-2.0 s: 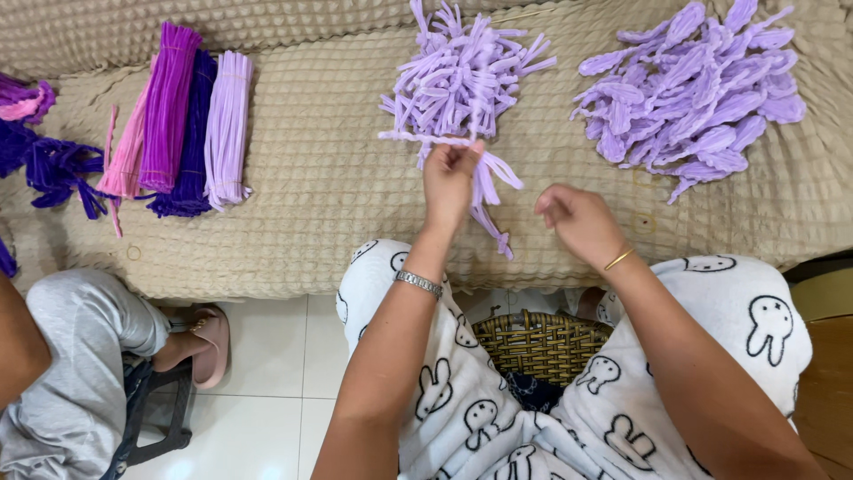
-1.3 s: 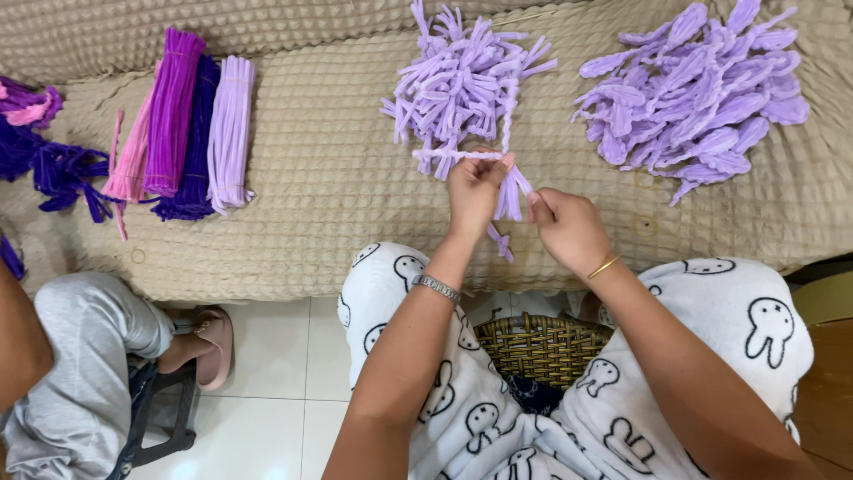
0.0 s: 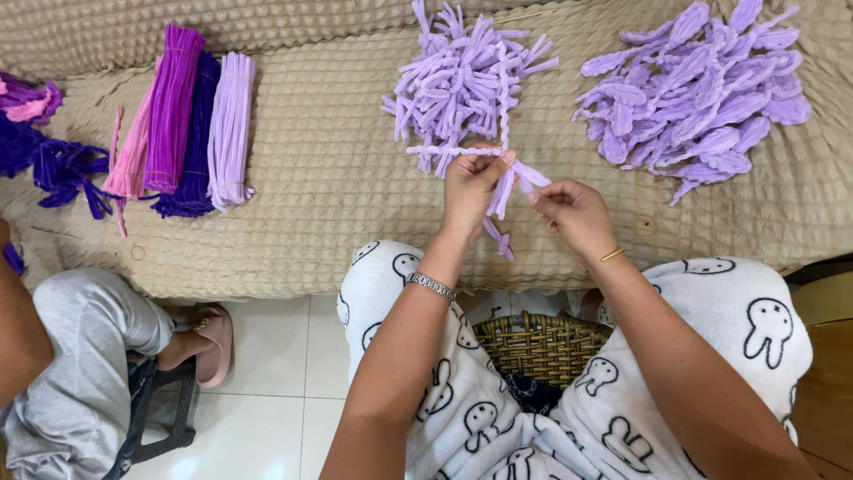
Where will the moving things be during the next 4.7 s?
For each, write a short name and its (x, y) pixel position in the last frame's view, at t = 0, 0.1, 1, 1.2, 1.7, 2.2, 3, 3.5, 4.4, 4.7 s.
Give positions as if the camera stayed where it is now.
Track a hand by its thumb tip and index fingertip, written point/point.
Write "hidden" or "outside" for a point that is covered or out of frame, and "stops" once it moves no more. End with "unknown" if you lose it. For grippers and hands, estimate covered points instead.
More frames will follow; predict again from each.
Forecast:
lilac pipe-cleaner petal: (510, 168) (508, 167) (520, 171) (521, 173) (531, 174) (537, 195) (534, 192) (542, 178) (542, 177) (535, 181)
left hand: (513, 153)/(507, 150) (509, 152)/(504, 149) (518, 156)/(512, 149) (521, 157)/(515, 150) (530, 160)/(526, 153) (541, 194)/(538, 180) (540, 185)/(535, 151) (539, 201)/(536, 176) (532, 183)/(529, 204) (542, 179)/(537, 180)
right hand: (532, 201)/(538, 194) (528, 200)/(563, 163) (566, 179)/(550, 177) (541, 201)/(532, 191) (538, 205)/(532, 190) (558, 183)/(560, 174) (534, 194)/(530, 211) (544, 188)/(532, 174) (556, 178)/(547, 179) (548, 185)/(540, 193)

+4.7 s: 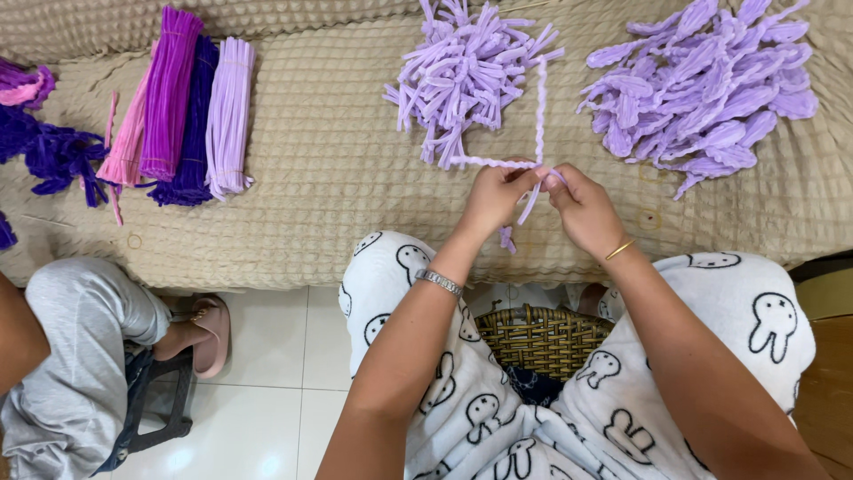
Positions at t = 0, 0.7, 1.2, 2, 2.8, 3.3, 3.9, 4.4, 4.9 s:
lilac pipe-cleaner petal: (538, 173) (529, 173) (537, 170) (534, 187) (529, 182) (534, 188) (545, 185) (537, 187) (544, 190)
left hand: (546, 172)/(540, 173) (528, 161)/(537, 164) (536, 160)/(536, 158) (546, 185)/(540, 183) (527, 168)/(525, 170) (547, 161)/(544, 163) (538, 179)/(537, 167) (531, 166)/(529, 162) (561, 171)/(545, 199)
right hand: (552, 178)/(543, 186) (533, 193)/(525, 217) (529, 185)/(522, 186) (558, 169)/(551, 147) (538, 196)/(535, 193) (525, 190)/(511, 192) (552, 195)/(555, 213) (526, 198)/(526, 197) (536, 196)/(536, 213)

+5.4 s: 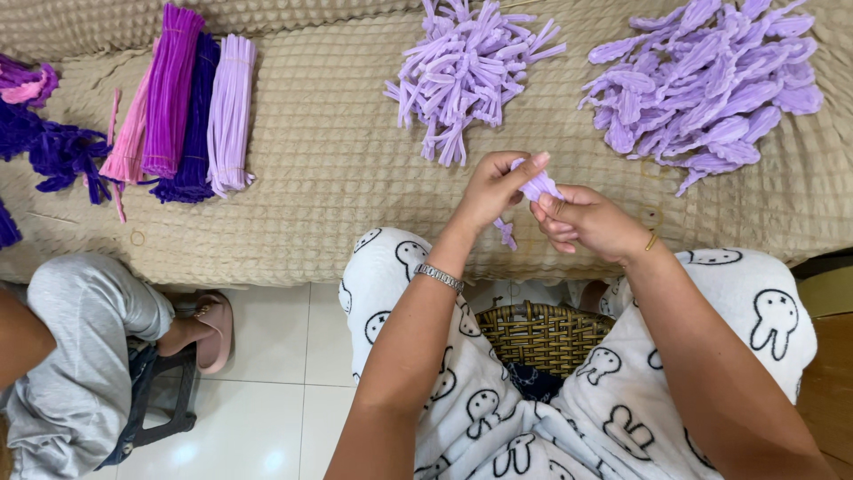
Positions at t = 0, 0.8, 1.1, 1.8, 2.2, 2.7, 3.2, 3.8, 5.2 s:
lilac pipe-cleaner petal: (537, 184) (528, 188) (532, 191) (532, 181) (533, 180) (535, 188) (541, 174) (549, 166) (540, 182)
left hand: (547, 155)/(530, 184) (549, 166)/(538, 190) (564, 173)/(538, 201) (552, 166)/(540, 187) (543, 180)/(529, 193) (548, 161)/(534, 196) (531, 145)/(531, 171) (552, 167)/(546, 199) (563, 196)/(551, 211)
right hand: (540, 197)/(539, 220) (557, 186)/(552, 185) (540, 199)/(543, 195) (554, 181)/(550, 194) (567, 174)/(562, 185) (546, 187)/(542, 220) (537, 190)/(535, 209) (547, 193)/(547, 209) (549, 205)/(558, 237)

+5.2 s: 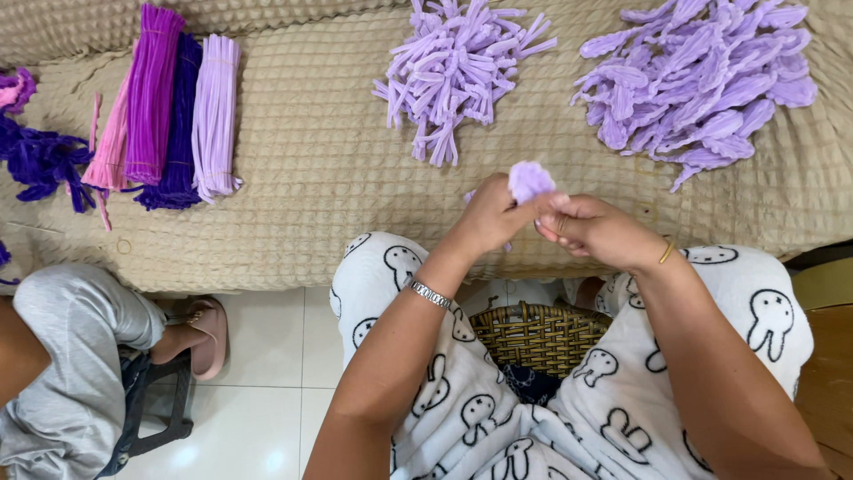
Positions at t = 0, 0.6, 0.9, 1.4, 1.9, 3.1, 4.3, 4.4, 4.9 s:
lilac pipe-cleaner petal: (532, 185) (524, 192) (520, 185) (520, 178) (517, 175) (517, 177) (530, 186) (522, 181) (523, 185)
left hand: (556, 201)/(544, 215) (551, 183)/(536, 217) (561, 170)/(542, 207) (542, 174)/(544, 193) (541, 164)/(540, 188) (544, 161)/(533, 195) (557, 179)/(560, 200) (540, 176)/(538, 194) (544, 180)/(533, 206)
right hand: (541, 208)/(552, 240) (559, 199)/(565, 239) (551, 195)/(554, 222) (533, 209)/(551, 187) (533, 199)/(547, 181) (559, 181)/(561, 177) (552, 209)/(538, 211) (549, 203)/(542, 219) (541, 204)/(547, 201)

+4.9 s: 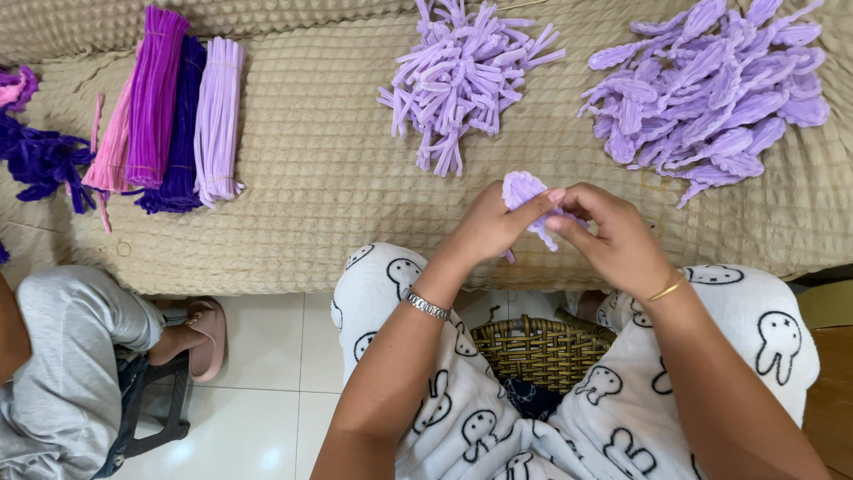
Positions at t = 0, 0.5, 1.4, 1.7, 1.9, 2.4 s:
lilac pipe-cleaner petal: (530, 201) (532, 205) (523, 203) (528, 207) (526, 219) (539, 220)
left hand: (553, 198)/(540, 223) (564, 203)/(546, 246) (550, 189)/(544, 221) (554, 197)/(538, 227) (554, 203)/(538, 219) (543, 213)/(539, 207)
right hand: (548, 222)/(555, 218) (539, 221)/(521, 247) (550, 216)/(554, 247) (551, 221)/(554, 249) (549, 213)/(551, 240) (556, 216)/(550, 235)

